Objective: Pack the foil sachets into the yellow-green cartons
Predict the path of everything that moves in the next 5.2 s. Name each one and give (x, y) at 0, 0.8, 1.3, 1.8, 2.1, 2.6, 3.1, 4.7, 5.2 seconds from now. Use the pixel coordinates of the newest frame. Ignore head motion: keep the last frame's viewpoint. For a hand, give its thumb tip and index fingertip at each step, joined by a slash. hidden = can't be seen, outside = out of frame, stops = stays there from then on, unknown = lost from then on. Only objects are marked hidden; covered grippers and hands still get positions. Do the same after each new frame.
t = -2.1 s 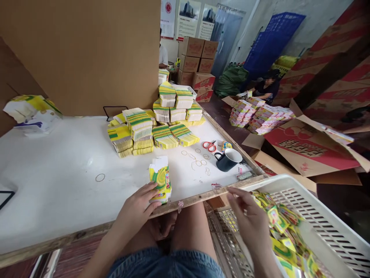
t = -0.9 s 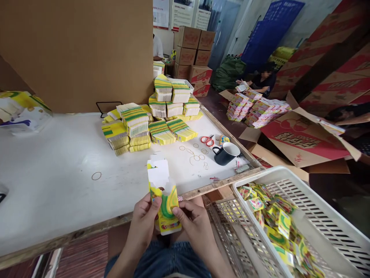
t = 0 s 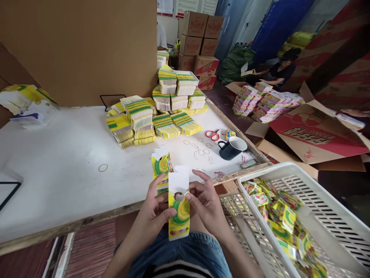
yellow-green carton: (161, 168) (161, 168) (161, 168) (161, 169) (179, 187) (170, 200) (174, 197) (176, 210) hidden
left hand: (177, 208)/(170, 180) (176, 203)/(176, 185) (178, 199)/(182, 189) (157, 185)/(163, 184) (170, 213)/(174, 197) (171, 198)/(179, 185) (173, 192)/(168, 181) (179, 205)/(182, 192) (159, 186)/(165, 179)
right hand: (187, 193)/(186, 179) (181, 201)/(178, 183) (199, 197)/(195, 193) (203, 185)/(197, 186) (186, 188)/(185, 187) (179, 197)/(181, 191) (182, 193)/(181, 195) (185, 195)/(182, 190) (236, 183)/(239, 183)

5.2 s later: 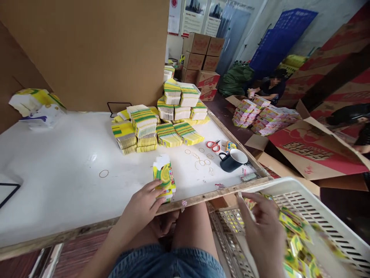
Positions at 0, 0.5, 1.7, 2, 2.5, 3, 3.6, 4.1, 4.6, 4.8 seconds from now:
yellow-green carton: (165, 178) (182, 202) (179, 230) (180, 225) (184, 227) (179, 221) (225, 201) hidden hidden hidden
yellow-green carton: hidden (164, 176) (164, 176) (164, 176) (164, 176) (164, 176) (164, 176) (180, 197) (173, 216) (170, 218)
left hand: (162, 195)/(167, 188) (168, 217)/(166, 192) (174, 224)/(176, 202) (176, 227)/(177, 211) (178, 221)/(179, 197) (177, 218)/(180, 198) (177, 208)/(175, 184) (168, 217)/(180, 214) (161, 218)/(180, 203) (165, 221)/(173, 206)
right hand: (240, 197)/(242, 198) (189, 205)/(191, 198) (189, 214)/(180, 212) (189, 216)/(185, 203) (196, 209)/(186, 197) (180, 215)/(179, 194) (240, 208)/(237, 200) (191, 196)/(184, 196) (181, 213)/(180, 209) (180, 212)/(179, 208)

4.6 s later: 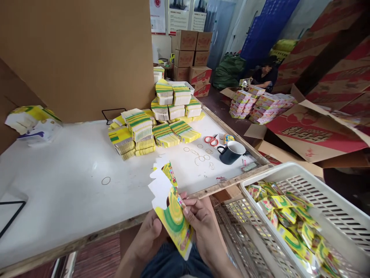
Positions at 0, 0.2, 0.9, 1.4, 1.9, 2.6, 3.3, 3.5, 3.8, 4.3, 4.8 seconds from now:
yellow-green carton: (173, 214) (170, 216) (176, 203) (182, 222) (180, 221) hidden hidden hidden hidden hidden hidden
yellow-green carton: (168, 171) (168, 171) (168, 171) (168, 171) (168, 171) (168, 171) (167, 177) (181, 179) (168, 194) (168, 192) (175, 188)
left hand: (162, 217)/(180, 200) (167, 219)/(175, 204) (171, 205)/(161, 189) (179, 227)/(171, 196) (179, 220)/(179, 199) (176, 208)/(172, 182) (165, 195)/(173, 191) (171, 209)/(179, 199) (162, 198)/(169, 192) (163, 195)/(170, 201) (157, 182)/(152, 173)
right hand: (182, 210)/(181, 206) (181, 209)/(180, 206) (182, 206)/(181, 205) (189, 207)/(184, 197) (185, 214)/(180, 199) unknown

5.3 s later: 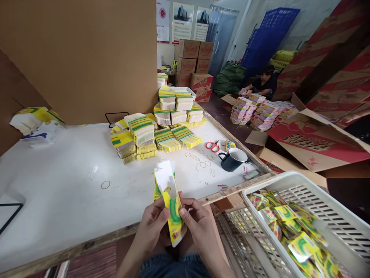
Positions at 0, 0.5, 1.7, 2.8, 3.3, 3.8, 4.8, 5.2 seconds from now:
yellow-green carton: (173, 207) (174, 204) (177, 224) (214, 215) hidden hidden hidden hidden
yellow-green carton: (157, 188) (157, 188) (157, 188) (157, 188) (166, 186) (160, 185) (162, 212) (170, 212)
left hand: (170, 208)/(178, 198) (170, 210)/(160, 187) (175, 225)/(176, 202) (178, 217)/(179, 195) (163, 207)/(165, 197) (146, 208)/(152, 198) (161, 212)/(168, 201) (166, 214)/(155, 190)
right hand: (179, 209)/(178, 203) (181, 209)/(184, 191) (184, 214)/(179, 203) (221, 204)/(216, 200) unknown

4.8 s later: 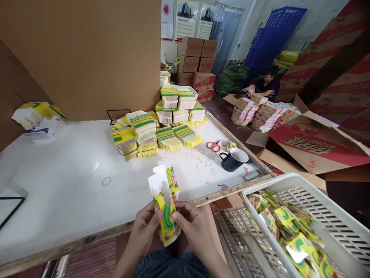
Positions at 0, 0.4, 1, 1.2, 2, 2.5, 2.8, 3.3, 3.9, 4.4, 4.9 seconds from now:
yellow-green carton: (165, 208) (172, 209) (176, 229) (175, 224) (232, 203) hidden hidden hidden hidden hidden hidden
yellow-green carton: (172, 181) (172, 181) (172, 181) (172, 181) (172, 181) (177, 191) (175, 209) (171, 208) (179, 222) (178, 227) (180, 223)
left hand: (162, 208)/(169, 199) (168, 211)/(157, 187) (173, 223)/(175, 201) (172, 220)/(173, 199) (176, 212)/(174, 188) (168, 213)/(179, 208) (166, 207)/(168, 188) (170, 203)/(174, 195) (175, 228)/(175, 206) (175, 223)/(175, 201) (178, 219)/(176, 197)
right hand: (172, 212)/(170, 209) (177, 208)/(180, 191) (187, 206)/(178, 204) (179, 214)/(177, 201) (232, 196)/(229, 191) (188, 194)/(183, 200) (186, 205)/(186, 201) (178, 208)/(178, 213) (185, 213)/(180, 205) (190, 207)/(177, 204) (180, 213)/(180, 196)

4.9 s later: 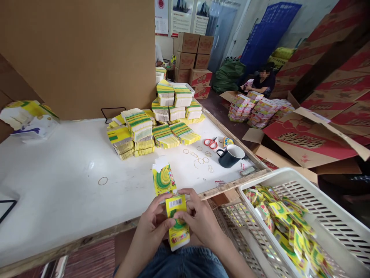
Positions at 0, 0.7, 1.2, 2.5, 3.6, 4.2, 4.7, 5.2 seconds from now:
yellow-green carton: (164, 178) (163, 180) (181, 193) (176, 223) (181, 225) hidden hidden hidden
yellow-green carton: hidden hidden (161, 178) (161, 178) (161, 178) (162, 179) (175, 208) (167, 210)
left hand: (176, 217)/(174, 195) (163, 200)/(165, 186) (173, 221)/(175, 200) (175, 220)/(174, 204) (182, 220)/(181, 203) (160, 193)/(165, 189) (162, 208)/(160, 187) (168, 205)/(173, 196)
right hand: (178, 211)/(178, 194) (237, 193)/(237, 187) (187, 197)/(185, 199) (186, 206)/(180, 203) (185, 206)/(180, 201) (224, 191)/(221, 188) (186, 202)/(186, 200) (175, 212)/(174, 206)

